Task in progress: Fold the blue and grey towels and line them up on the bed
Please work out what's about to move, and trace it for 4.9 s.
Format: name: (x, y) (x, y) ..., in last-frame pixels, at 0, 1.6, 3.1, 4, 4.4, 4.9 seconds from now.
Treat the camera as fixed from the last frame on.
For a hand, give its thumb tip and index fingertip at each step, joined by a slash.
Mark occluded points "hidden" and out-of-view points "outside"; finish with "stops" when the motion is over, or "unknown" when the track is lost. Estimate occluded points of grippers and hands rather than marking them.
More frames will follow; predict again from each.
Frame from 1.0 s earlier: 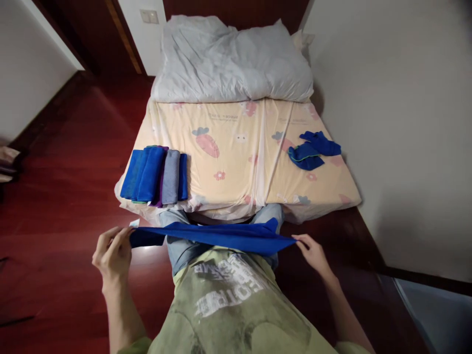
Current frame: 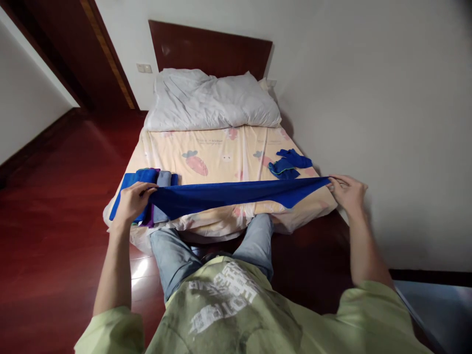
blue towel: (232, 194) (230, 183) (232, 185) (230, 183) (232, 185) (227, 185)
left hand: (155, 187)/(157, 187) (187, 163)/(187, 163) (200, 199)/(194, 192) (226, 198)/(228, 190) stops
right hand: (329, 179)/(328, 177) (272, 162)/(273, 159) (280, 200)/(278, 195) (279, 198)/(278, 192) (277, 177)/(272, 175) (266, 178)/(260, 176)

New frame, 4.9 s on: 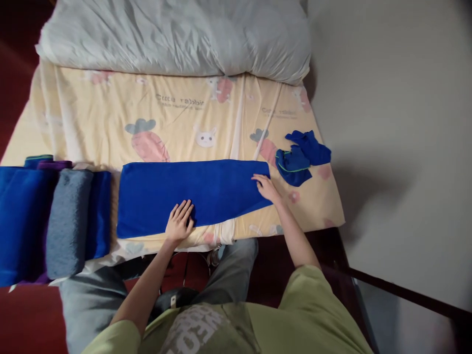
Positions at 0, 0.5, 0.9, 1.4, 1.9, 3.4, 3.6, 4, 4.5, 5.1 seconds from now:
blue towel: (196, 194) (196, 195) (201, 195) (201, 194) (204, 194) stops
left hand: (191, 219)/(195, 204) (191, 219)/(195, 205) (190, 219)/(195, 205) (190, 219)/(195, 205) (191, 220)/(195, 206) (115, 332)/(124, 318) (119, 331)/(129, 317) (170, 238)/(178, 234) (204, 169)/(208, 166) (205, 166)/(205, 165)
right hand: (259, 183)/(251, 177) (282, 218)/(273, 218) (245, 178)/(250, 170) (260, 189)/(270, 180) (260, 207)/(267, 199) (208, 227)/(208, 225) (207, 226)/(206, 224) (209, 225)/(206, 223) (207, 223)/(206, 223) (211, 223)/(208, 220)

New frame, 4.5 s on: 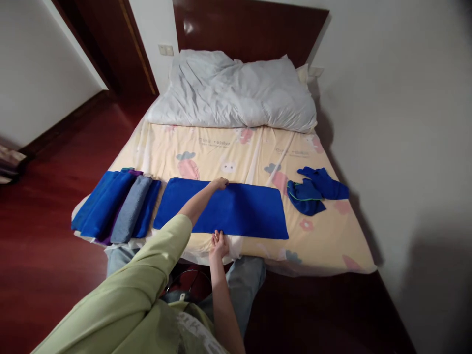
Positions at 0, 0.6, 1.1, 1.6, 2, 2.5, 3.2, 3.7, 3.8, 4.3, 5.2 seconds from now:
blue towel: (223, 207) (224, 207) (223, 206) (223, 205) (224, 204) (226, 182) (161, 164) (159, 191) (162, 203) (157, 263) (188, 201)
left hand: (225, 186)/(228, 185) (226, 185)/(227, 184) (226, 180)/(227, 178) (224, 179)/(227, 177) (225, 174)/(228, 172) (197, 128)/(197, 128) (43, 72)/(57, 59) (58, 120)/(72, 115) (70, 148)/(81, 140) (76, 191)/(88, 181) (149, 216)/(151, 210)
right hand: (221, 231)/(220, 232) (224, 231)/(223, 230) (224, 231)/(221, 231) (226, 230)/(221, 231) (228, 231)/(224, 232) (281, 191)/(273, 194) (262, 93)/(267, 114) (253, 141)/(268, 149) (251, 168)/(273, 169) (256, 223)/(278, 222) (223, 228)/(231, 229)

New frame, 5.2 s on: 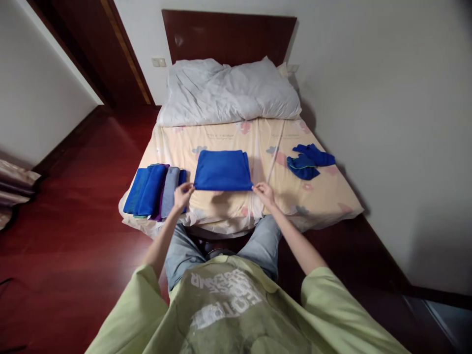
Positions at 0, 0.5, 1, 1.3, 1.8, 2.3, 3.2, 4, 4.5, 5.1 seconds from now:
blue towel: (223, 171) (222, 193) stops
left hand: (194, 187)/(192, 185) (196, 213)/(196, 213) (200, 213)/(200, 213) (246, 210)/(244, 210) (246, 216)/(247, 214) (250, 219)/(252, 216) (212, 186)/(209, 181) (208, 172)/(205, 171) (210, 178)/(212, 179) (207, 173)/(209, 173)
right hand: (252, 186)/(256, 188) (245, 211)/(246, 211) (242, 206)/(243, 205) (240, 185)/(240, 185) (237, 171)/(238, 174) (242, 171)/(241, 174) (238, 187)/(237, 181) stops

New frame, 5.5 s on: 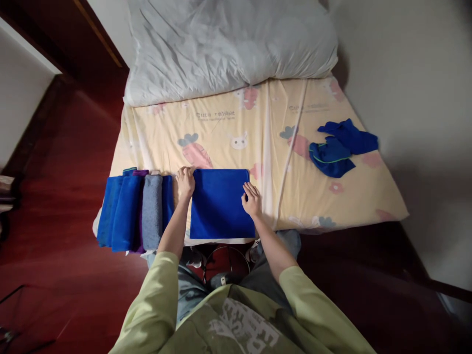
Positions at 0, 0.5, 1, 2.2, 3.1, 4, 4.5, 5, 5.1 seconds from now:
left hand: (193, 174)/(193, 169) (209, 188)/(204, 177) (209, 188)/(204, 177) (210, 227)/(211, 213) (193, 238)/(203, 224) (191, 236)/(201, 223) (191, 222)/(194, 220) (191, 225)/(194, 224) (192, 225)/(194, 224)
right hand: (245, 194)/(242, 185) (246, 194)/(242, 184) (235, 178)/(239, 168) (242, 222)/(242, 207) (254, 236)/(243, 225) (255, 234)/(245, 224) (256, 221)/(253, 222) (256, 219)/(254, 217) (257, 220)/(254, 216)

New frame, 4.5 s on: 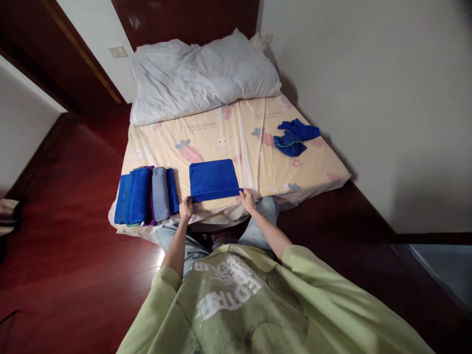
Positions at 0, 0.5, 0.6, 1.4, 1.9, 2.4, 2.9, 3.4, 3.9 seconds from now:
left hand: (191, 198)/(193, 198) (192, 200)/(194, 201) (192, 201)/(194, 201) (192, 201)/(193, 202) (193, 201)/(193, 201) (193, 201)/(193, 199) (195, 204)/(201, 199) (203, 208)/(200, 198) (195, 210)/(199, 197)
right hand: (240, 190)/(239, 194) (241, 190)/(240, 191) (241, 190)/(240, 191) (241, 192)/(241, 192) (240, 192)/(241, 190) (238, 196)/(233, 193) stops

